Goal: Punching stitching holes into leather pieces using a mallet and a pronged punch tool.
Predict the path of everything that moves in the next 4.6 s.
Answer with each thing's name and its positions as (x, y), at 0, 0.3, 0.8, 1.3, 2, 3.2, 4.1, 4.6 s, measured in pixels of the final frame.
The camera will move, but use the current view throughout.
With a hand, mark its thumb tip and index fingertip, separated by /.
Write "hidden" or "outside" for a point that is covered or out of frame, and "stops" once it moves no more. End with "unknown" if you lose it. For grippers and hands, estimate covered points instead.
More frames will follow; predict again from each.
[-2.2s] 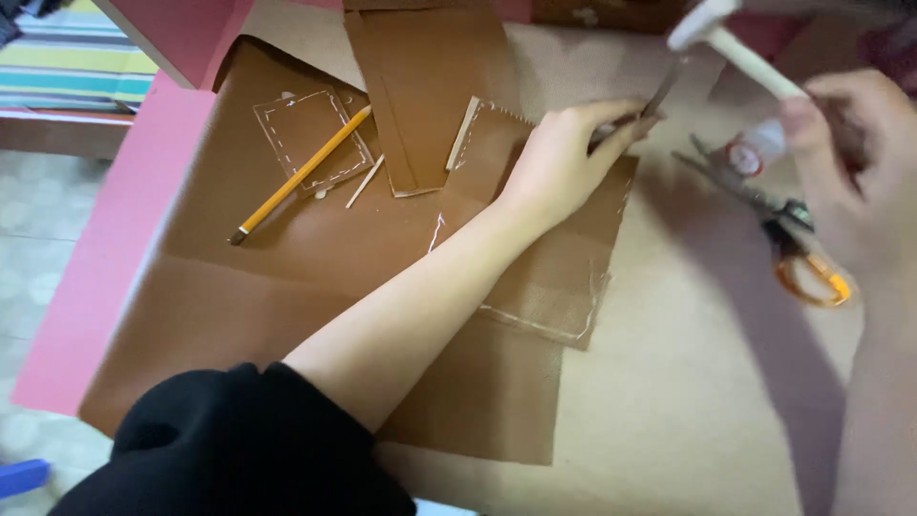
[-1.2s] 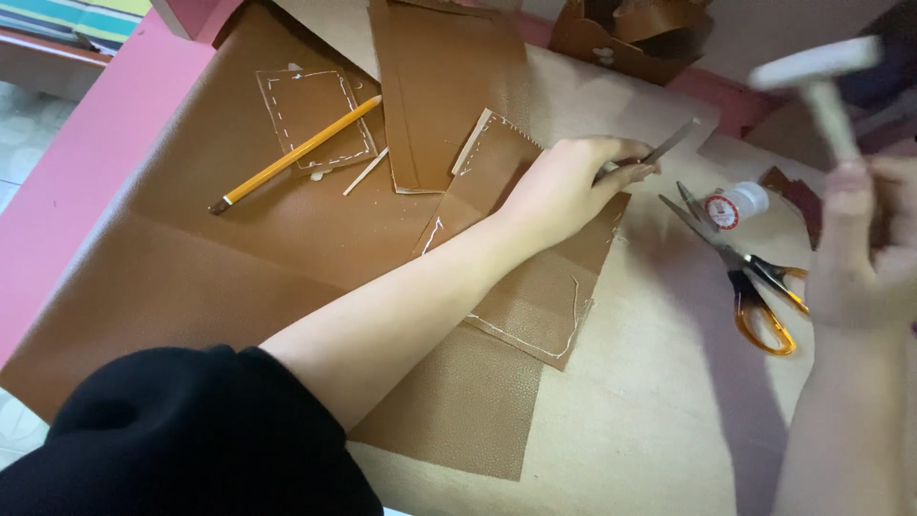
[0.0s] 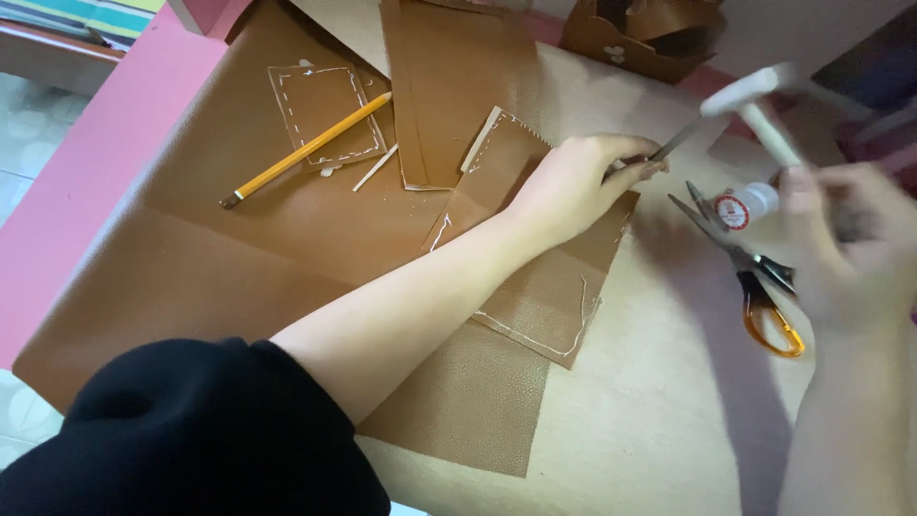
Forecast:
small white mallet: (767, 129) (847, 94) (705, 129) (724, 125) (733, 125) (840, 117) (771, 124) (790, 118)
metal pronged punch: (665, 151) (664, 140) (648, 134) (640, 128) (645, 138) (662, 152) stops
left hand: (656, 166)/(659, 174) (647, 164)/(655, 166) (645, 154)/(645, 158) (642, 147)/(647, 150) (641, 157)/(638, 161) (655, 169)/(654, 176) stops
right hand: (825, 167)/(814, 193) (788, 158)/(775, 178) (637, 214)/(687, 208) (633, 218)/(695, 200) (633, 218)/(702, 203) (861, 158)/(830, 220) (813, 156)/(810, 221) (810, 158)/(792, 203)

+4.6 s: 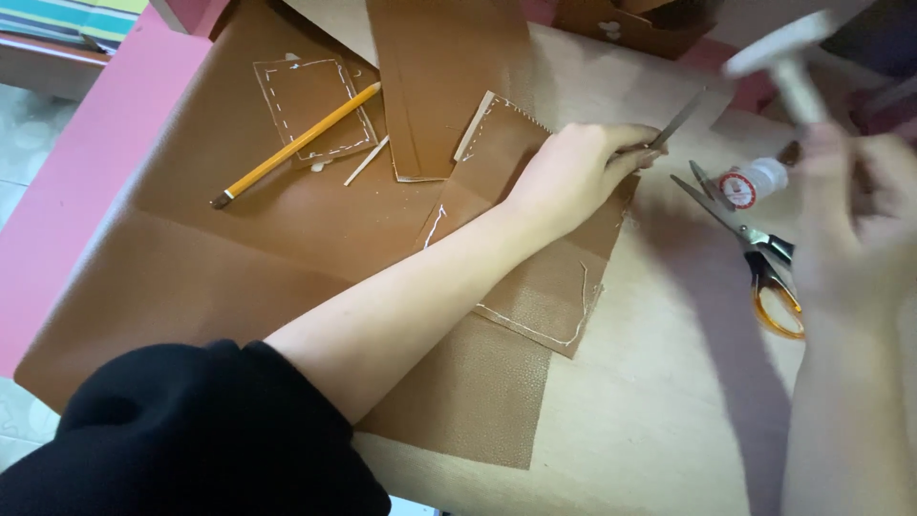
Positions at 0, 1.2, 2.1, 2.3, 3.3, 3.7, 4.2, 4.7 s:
small white mallet: (798, 90) (722, 135) (715, 138) (747, 126) (721, 145) stops
left hand: (656, 154)/(662, 158) (656, 160)/(659, 159) (645, 163)/(655, 150) (651, 161)/(657, 156) (651, 163)/(655, 155) (641, 163)/(655, 155) (648, 164)/(655, 155) (632, 162)/(644, 159)
right hand: (821, 132)/(802, 180) (706, 166)/(715, 183) (698, 165)/(711, 176) (719, 158)/(739, 178) (685, 175)/(697, 189) (682, 173)/(692, 184) (681, 170)/(690, 190) (675, 170)/(668, 206)

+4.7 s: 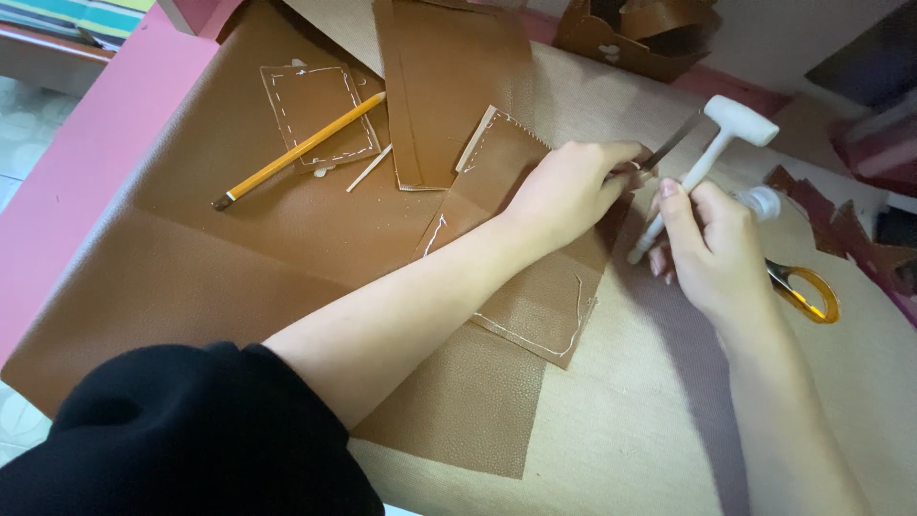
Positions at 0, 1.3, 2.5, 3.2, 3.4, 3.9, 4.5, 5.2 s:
small white mallet: (705, 163) (715, 158) (722, 147) (754, 145) (722, 155) (728, 147) (797, 141) (788, 126)
left hand: (624, 176)/(635, 173) (646, 179)/(652, 174) (643, 178)/(652, 176) (649, 183)/(653, 178) (644, 187)/(656, 175) (647, 185)/(648, 183) stops
right hand: (665, 185)/(657, 219) (707, 180)/(691, 235) (725, 181)/(703, 215) (740, 180)/(707, 229) (727, 186)/(698, 230) (728, 170)/(701, 227) (785, 153)/(778, 154) (786, 153)/(799, 145)

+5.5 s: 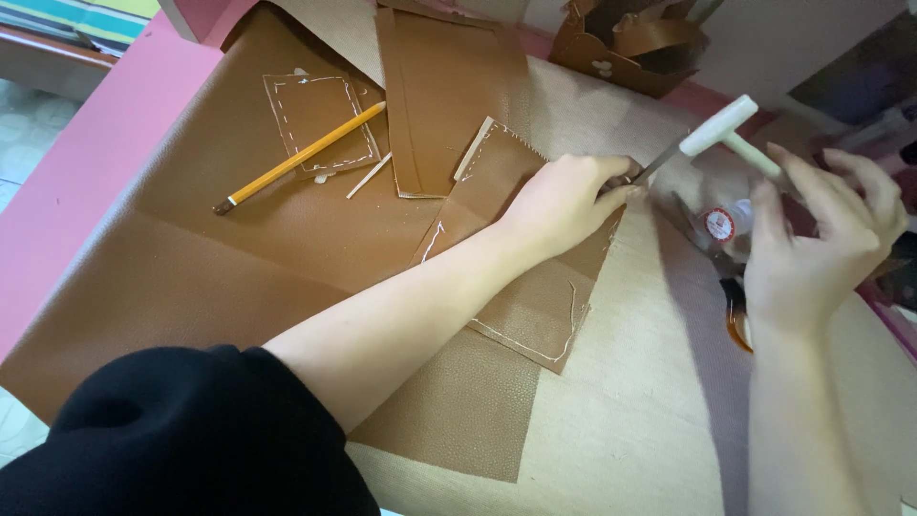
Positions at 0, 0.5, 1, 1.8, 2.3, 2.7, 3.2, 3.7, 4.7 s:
small white mallet: (749, 153) (757, 154) (747, 165) (770, 154) (745, 167) (828, 137) (820, 134) (764, 152) (813, 145)
left hand: (637, 192)/(635, 187) (636, 192)/(637, 186) (636, 194)/(626, 193) (637, 194)/(637, 191) (631, 195)/(640, 188) (640, 195)/(640, 191) (639, 193)/(638, 191) (644, 188)/(637, 195) (657, 181)/(649, 185)
right hand: (766, 175)/(781, 147) (774, 176)/(786, 146) (768, 170)/(787, 149) (776, 172)/(798, 152) (787, 178)/(797, 151) (781, 165)/(800, 157) (774, 162)/(795, 163) (773, 179)/(784, 167) (793, 163)/(814, 170)

